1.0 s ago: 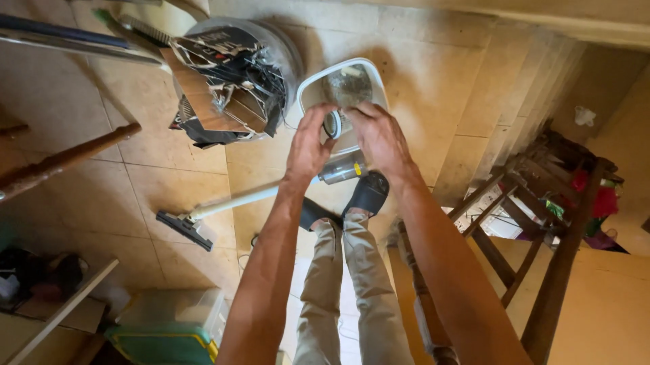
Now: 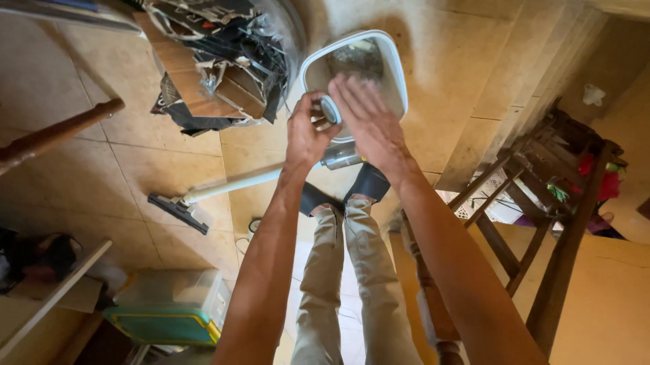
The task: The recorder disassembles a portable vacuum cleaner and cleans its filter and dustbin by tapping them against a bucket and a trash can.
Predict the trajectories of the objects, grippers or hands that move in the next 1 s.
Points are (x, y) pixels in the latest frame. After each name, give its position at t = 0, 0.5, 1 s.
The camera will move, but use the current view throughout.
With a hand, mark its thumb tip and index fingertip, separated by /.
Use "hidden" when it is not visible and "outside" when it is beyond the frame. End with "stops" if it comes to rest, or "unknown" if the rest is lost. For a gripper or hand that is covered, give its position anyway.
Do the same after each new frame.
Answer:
clear cylindrical vacuum dustbin: (329, 109) (341, 120) (333, 121)
right hand: (369, 119)/(345, 74) (371, 122)/(357, 77) (365, 129)/(341, 87)

